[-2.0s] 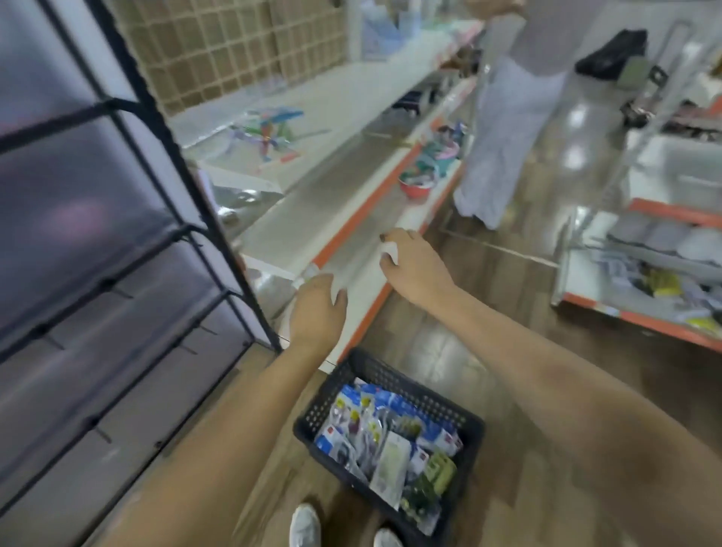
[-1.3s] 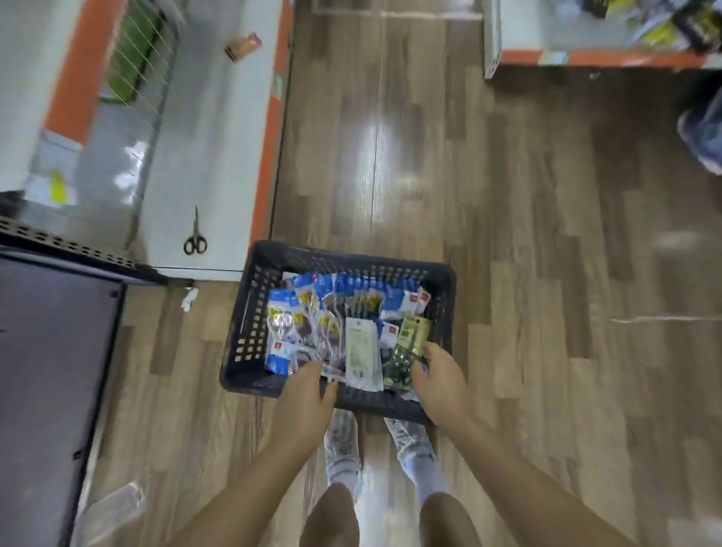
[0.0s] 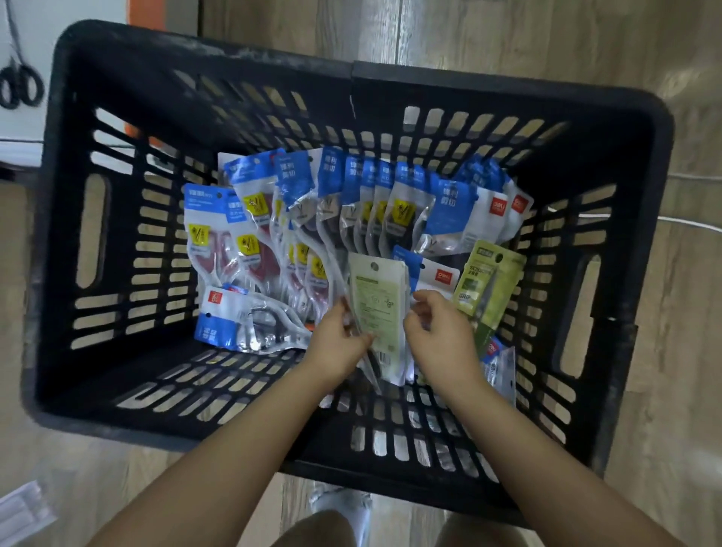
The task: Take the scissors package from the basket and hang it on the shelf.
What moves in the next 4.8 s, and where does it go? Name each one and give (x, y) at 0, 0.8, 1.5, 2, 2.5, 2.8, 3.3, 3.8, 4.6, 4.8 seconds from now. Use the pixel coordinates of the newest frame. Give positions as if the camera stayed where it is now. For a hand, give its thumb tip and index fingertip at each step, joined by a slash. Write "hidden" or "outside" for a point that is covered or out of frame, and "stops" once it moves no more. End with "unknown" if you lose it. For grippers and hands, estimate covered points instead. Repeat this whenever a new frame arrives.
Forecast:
green carded scissors package: (357, 333) (272, 292) (227, 295) (224, 301) (134, 279) hidden hidden hidden hidden hidden
green carded scissors package: hidden hidden (244, 226) (268, 249) (220, 198) hidden hidden hidden hidden hidden
green carded scissors package: (381, 316) (357, 296) (359, 337) stops
left hand: (373, 332)/(365, 303) (265, 278)/(274, 279) (219, 280)/(228, 276) (216, 283)/(225, 286) (102, 250)/(135, 255) unknown
right hand: (411, 308)/(409, 291) (369, 285)/(371, 293) (283, 252)/(265, 214) (295, 268)/(305, 215) (255, 163)/(258, 178) unknown

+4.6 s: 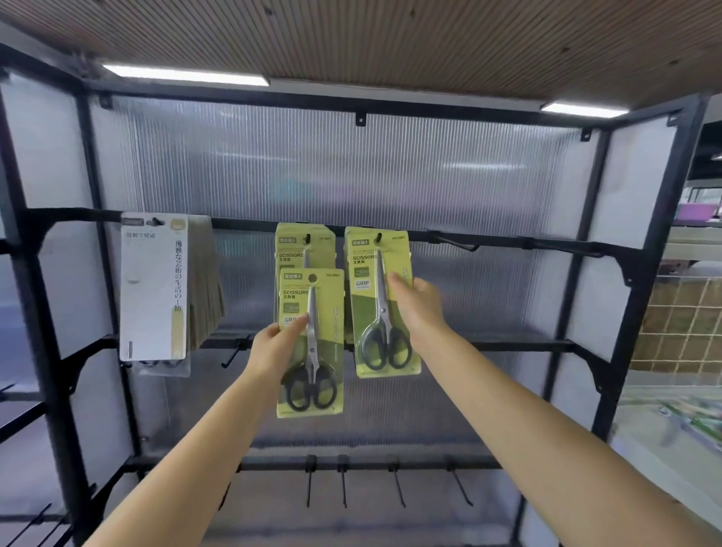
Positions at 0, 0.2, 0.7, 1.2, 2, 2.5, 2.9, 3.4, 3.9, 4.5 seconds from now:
green carded scissors package: (310, 342) (309, 341) (305, 347) (363, 345) (375, 294) (369, 286) stops
green carded scissors package: (382, 301) (375, 294) (372, 285) (371, 257) hidden hidden hidden hidden hidden hidden
left hand: (307, 313)/(304, 324) (305, 313)/(302, 321) (301, 318)/(300, 326) (362, 324)/(363, 328) (351, 317)/(351, 332) (349, 303)/(345, 326) (354, 323)/(350, 345) (515, 430)/(506, 450) outside outside
right hand: (392, 272)/(392, 289) (387, 269)/(387, 290) (386, 264)/(393, 279) (390, 282)/(391, 287) (388, 231)/(393, 231) (383, 255)/(390, 225) (405, 272)/(411, 242) (585, 413)/(584, 384) outside unknown

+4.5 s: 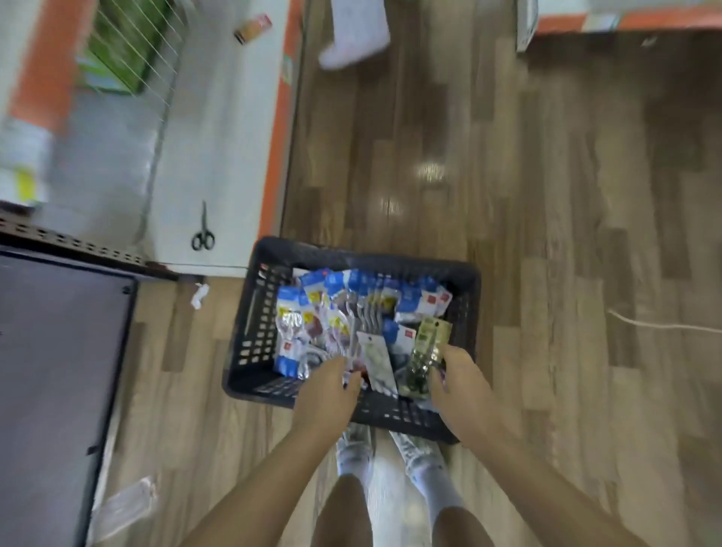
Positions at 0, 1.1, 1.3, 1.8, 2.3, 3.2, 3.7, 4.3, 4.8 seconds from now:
green carded scissors package: (426, 353) (415, 351) (403, 348) (394, 320) (376, 328) hidden hidden hidden hidden
green carded scissors package: (377, 363) (372, 365) (356, 364) (351, 331) (339, 340) hidden hidden hidden hidden
left hand: (358, 366)/(352, 356) (372, 362)/(372, 359) (351, 364)/(354, 363) (341, 312)/(343, 317) (326, 321)/(330, 319) unknown
right hand: (432, 362)/(427, 356) (413, 350)/(430, 341) (412, 346)/(411, 345) (404, 310)/(399, 317) (379, 308)/(376, 313) unknown

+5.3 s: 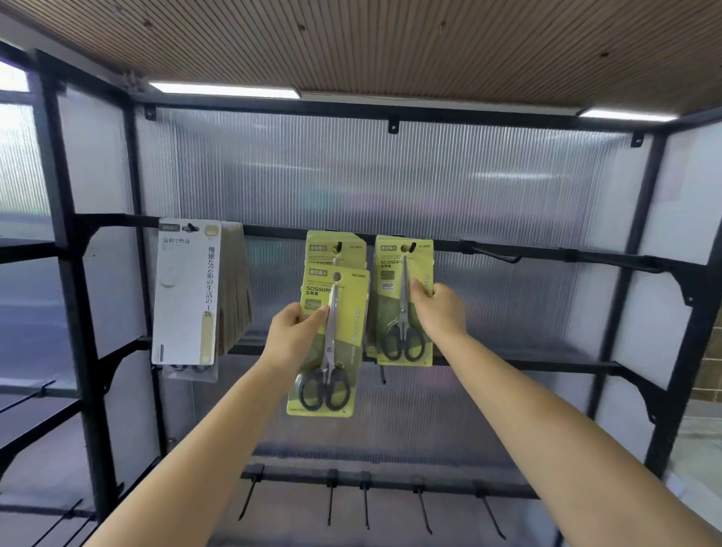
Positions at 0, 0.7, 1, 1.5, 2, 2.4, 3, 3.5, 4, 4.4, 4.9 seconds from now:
green carded scissors package: (404, 300) (401, 266) (401, 266) hidden hidden hidden hidden hidden hidden hidden hidden
green carded scissors package: (328, 341) (390, 370) (421, 336) (408, 312) (400, 299) (398, 299) (389, 286) stops
left hand: (326, 305)/(327, 316) (394, 339)/(395, 346) (401, 349)/(394, 359) (386, 332)/(382, 341) (377, 313)/(371, 338) (374, 316)/(374, 333) (557, 417)/(556, 437) outside unknown
right hand: (414, 275)/(417, 302) (424, 313)/(426, 312) (433, 266)/(434, 264) (422, 243)/(423, 243) (412, 277)/(420, 232) (422, 283)/(426, 239) (665, 435)/(658, 389) unknown

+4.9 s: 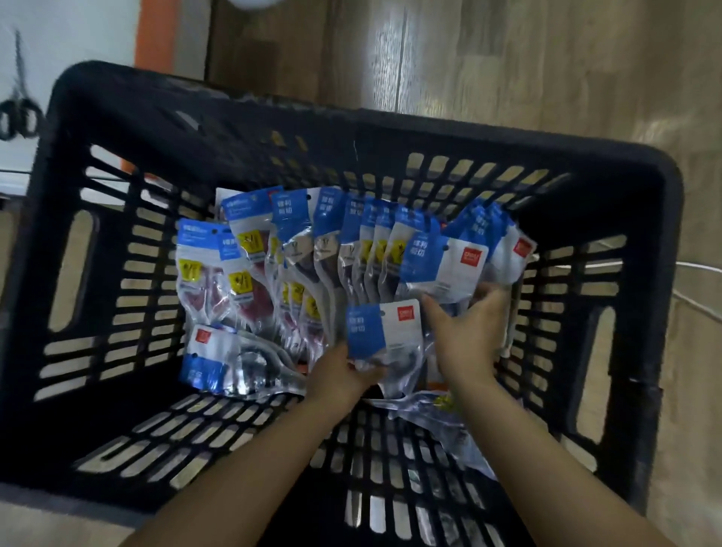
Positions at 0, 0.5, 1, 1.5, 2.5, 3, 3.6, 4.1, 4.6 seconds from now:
blue and white scissors package: (387, 345) (343, 311) hidden hidden hidden hidden hidden hidden hidden
left hand: (388, 370)/(375, 346) (341, 324)/(336, 327) unknown
right hand: (420, 290)/(462, 282) (435, 270)/(440, 255) unknown

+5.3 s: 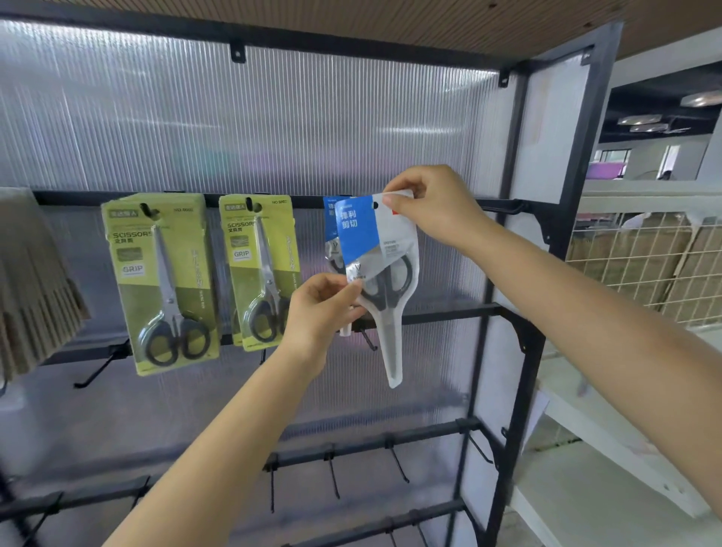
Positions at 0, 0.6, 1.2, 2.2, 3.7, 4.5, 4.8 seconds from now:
blue and white scissors package: (380, 275) (375, 275) (347, 252) hidden hidden hidden hidden
left hand: (359, 282)/(356, 287) (355, 272)/(348, 283) (331, 243)/(322, 258) outside outside outside outside
right hand: (384, 194)/(380, 196) (380, 203)/(376, 203) (376, 227)/(361, 188) outside outside outside outside

